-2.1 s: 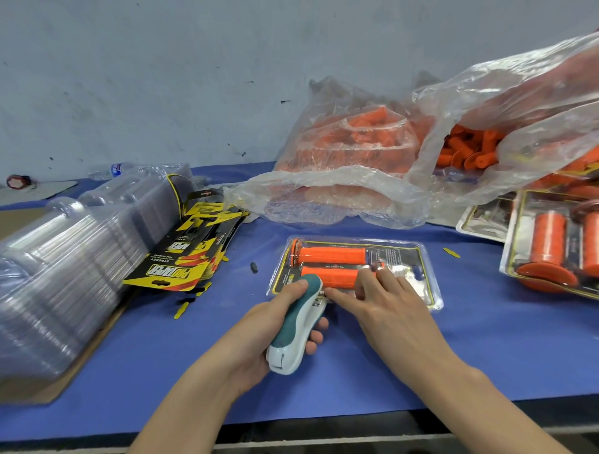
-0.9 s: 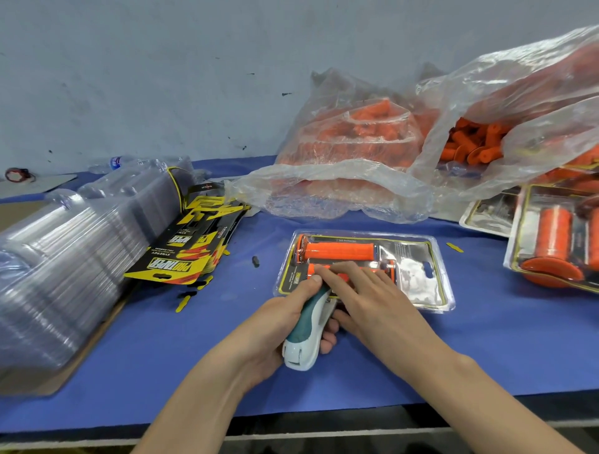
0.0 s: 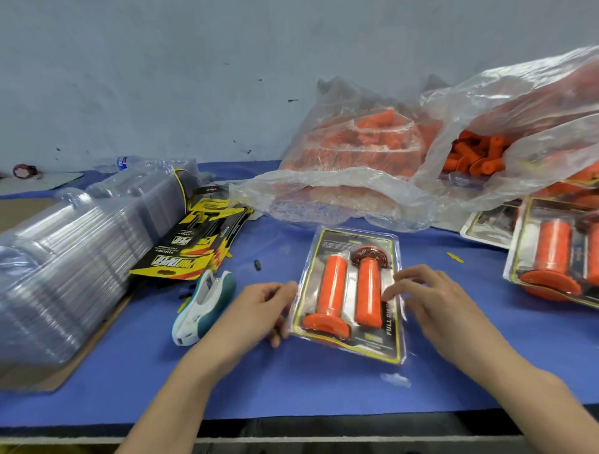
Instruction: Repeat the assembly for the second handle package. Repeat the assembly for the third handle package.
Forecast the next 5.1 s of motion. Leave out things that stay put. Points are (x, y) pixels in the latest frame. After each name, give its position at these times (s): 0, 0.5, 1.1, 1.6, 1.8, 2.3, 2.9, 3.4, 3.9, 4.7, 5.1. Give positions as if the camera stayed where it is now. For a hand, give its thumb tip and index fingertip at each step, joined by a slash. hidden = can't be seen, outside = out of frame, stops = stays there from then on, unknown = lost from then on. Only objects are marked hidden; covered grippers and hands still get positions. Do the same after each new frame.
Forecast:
blister pack of orange grips: (350, 293) (362, 288) (353, 284) (354, 283) (353, 283) (353, 282) (350, 286) (350, 286) (348, 285) outside outside
left hand: (295, 284)/(294, 315) (305, 308)/(304, 282) (320, 307)/(326, 329) (310, 287)/(309, 305) (299, 276)/(299, 277) (350, 323)/(347, 325) (339, 329)/(340, 333) (333, 320)/(333, 318) (330, 311)/(337, 323) outside (525, 93)/(528, 106)
right hand: (416, 307)/(385, 304) (328, 365)/(328, 320) (344, 336)/(340, 339) (351, 339)/(352, 339) (352, 343)/(355, 337) (356, 331)/(366, 331) (366, 328)/(369, 327) (389, 314)/(385, 321) (406, 290)/(398, 297) outside outside/(546, 161)

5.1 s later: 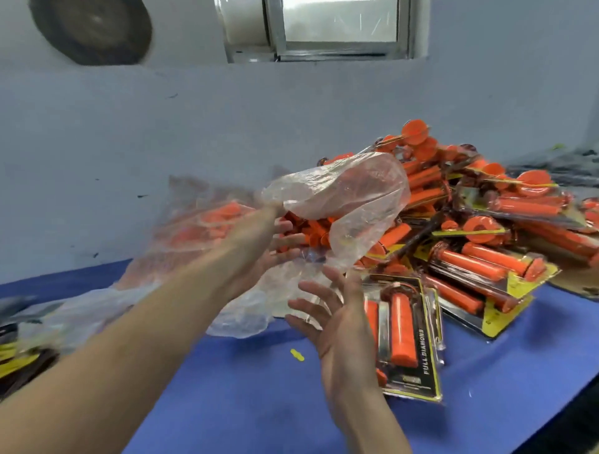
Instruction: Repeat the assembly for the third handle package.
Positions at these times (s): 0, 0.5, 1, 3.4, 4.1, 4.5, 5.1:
blister pack of orange grips: (339, 160) (339, 160) (339, 160) (445, 121) (485, 132) (485, 132) hidden
open plastic bag of orange grips: (332, 215) (332, 215) (332, 215) (310, 225) (285, 229) (277, 198) (131, 243)
left hand: (288, 205)/(297, 214) (47, 352)/(57, 358) outside (312, 242)/(303, 251) (216, 263)/(224, 262) (212, 145)/(206, 153) outside
right hand: (350, 271)/(315, 264) (23, 384)/outside outside (438, 114)/(444, 139) (296, 258)/(285, 233) (314, 147)/(318, 149) (19, 302)/(5, 279)

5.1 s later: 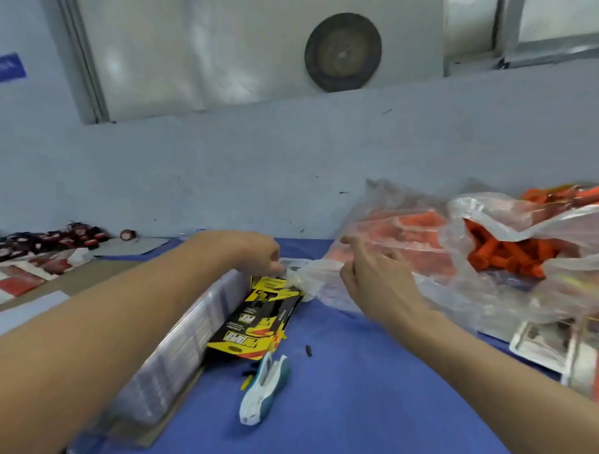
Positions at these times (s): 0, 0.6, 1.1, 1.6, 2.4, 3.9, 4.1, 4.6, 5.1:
clear plastic clamshell: hidden (171, 296) (159, 299) (230, 213) (323, 267) (167, 216) (240, 193) (453, 328) (455, 382)
left hand: (283, 266)/(272, 262) (169, 316)/(148, 311) (163, 292)/(152, 277) (162, 206)/(166, 207) (293, 289)/(300, 272) (124, 204)/(126, 206) (148, 205)/(167, 214) (296, 287)/(327, 304) (332, 340)/(324, 322)
right hand: (357, 267)/(346, 251) (163, 376)/(175, 339) (151, 377)/(161, 329) (241, 244)/(268, 219) (386, 252)/(371, 259) (146, 327)/(155, 340) (241, 272)/(238, 279) (493, 338)/(488, 340) (477, 425)/(480, 431)

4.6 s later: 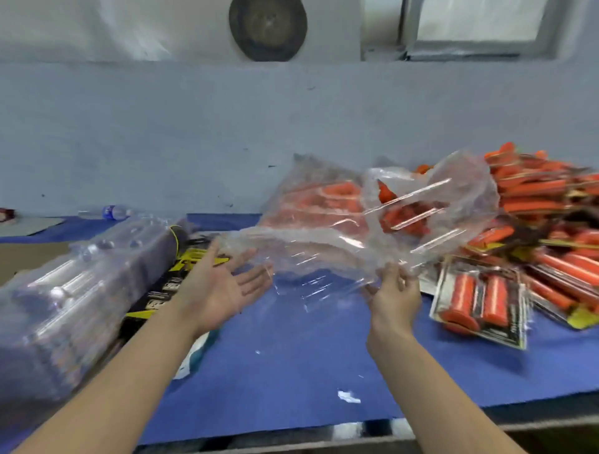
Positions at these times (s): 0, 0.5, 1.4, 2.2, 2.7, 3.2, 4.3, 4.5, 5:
clear plastic clamshell: (365, 267) (367, 313) (350, 314) stops
black and yellow insert card: hidden hidden hidden hidden (204, 267) (211, 241) (306, 271) (300, 277) (282, 307)
left hand: (228, 238)/(259, 253) (265, 291)/(257, 278) (379, 248)/(388, 245) (244, 253)/(247, 256) (203, 273)/(197, 288) (206, 244)/(211, 256) (241, 256)/(261, 263) (248, 271)/(252, 278) (233, 292)/(233, 299)
right hand: (391, 263)/(387, 265) (380, 332)/(381, 335) (383, 238)/(374, 235) (310, 250)/(307, 243) (268, 264)/(268, 250) (279, 266)/(281, 249) (347, 247)/(343, 256) (340, 249)/(338, 259) (350, 279)/(342, 272)

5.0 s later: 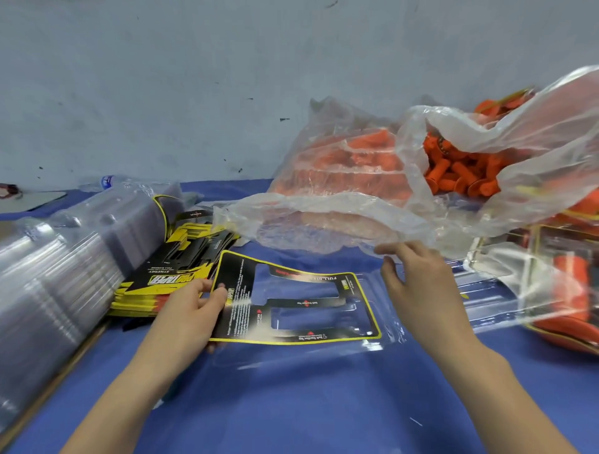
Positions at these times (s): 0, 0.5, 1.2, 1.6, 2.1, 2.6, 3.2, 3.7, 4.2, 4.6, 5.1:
clear plastic clamshell: (388, 309) (388, 309) (385, 306) (390, 308) (398, 308) (395, 312) (398, 325) (408, 329) (412, 327) stops
black and yellow insert card: (292, 301) (302, 315) (307, 315) (310, 315) (320, 318) (314, 326) (318, 342) (325, 349) (339, 344) stops
left hand: (224, 283)/(225, 292) (223, 287)/(216, 281) (220, 339)/(240, 329) (233, 366)/(236, 349) (234, 385)/(240, 374) (205, 336)/(208, 338) (225, 317)/(223, 337) (228, 308)/(223, 317) (228, 313)/(228, 325) (239, 307)/(230, 321) (234, 313)/(227, 312)
right hand: (390, 263)/(377, 253) (380, 277)/(368, 263) (300, 366)/(300, 361) (304, 358)/(300, 352) (289, 379)/(282, 369) (280, 381)/(275, 382) (286, 409)/(277, 407) (282, 325)/(267, 316) (263, 342)/(258, 336) (269, 340)/(262, 331) (262, 330)/(257, 320)

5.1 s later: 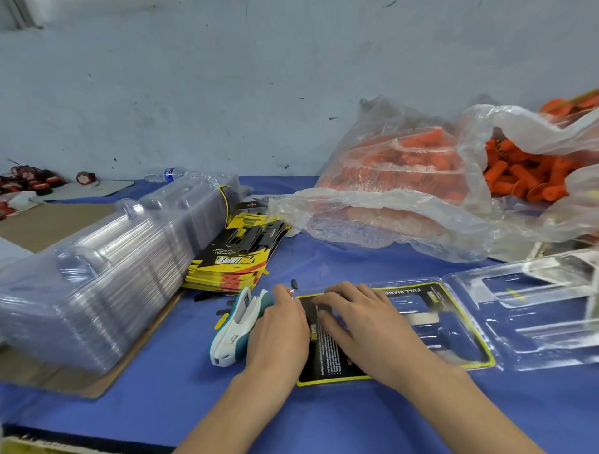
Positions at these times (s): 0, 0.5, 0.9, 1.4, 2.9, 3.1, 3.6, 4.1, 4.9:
black and yellow insert card: (393, 330) (386, 336) (382, 335) (380, 330) (375, 331) stops
left hand: (295, 293)/(287, 292) (289, 305)/(290, 301) (289, 307)/(294, 308) (304, 281)/(291, 278) (330, 317)/(326, 297) (298, 302)/(296, 287) (296, 321)/(300, 312) (312, 296)/(318, 282) (360, 182)/(363, 183)
right hand: (323, 309)/(316, 301) (436, 288)/(422, 286) (460, 294)/(440, 295) (454, 294)/(437, 293) (456, 285)/(435, 271) (445, 282)/(425, 268) (419, 282)/(400, 270) (453, 261)/(432, 249) (442, 221)/(431, 211)

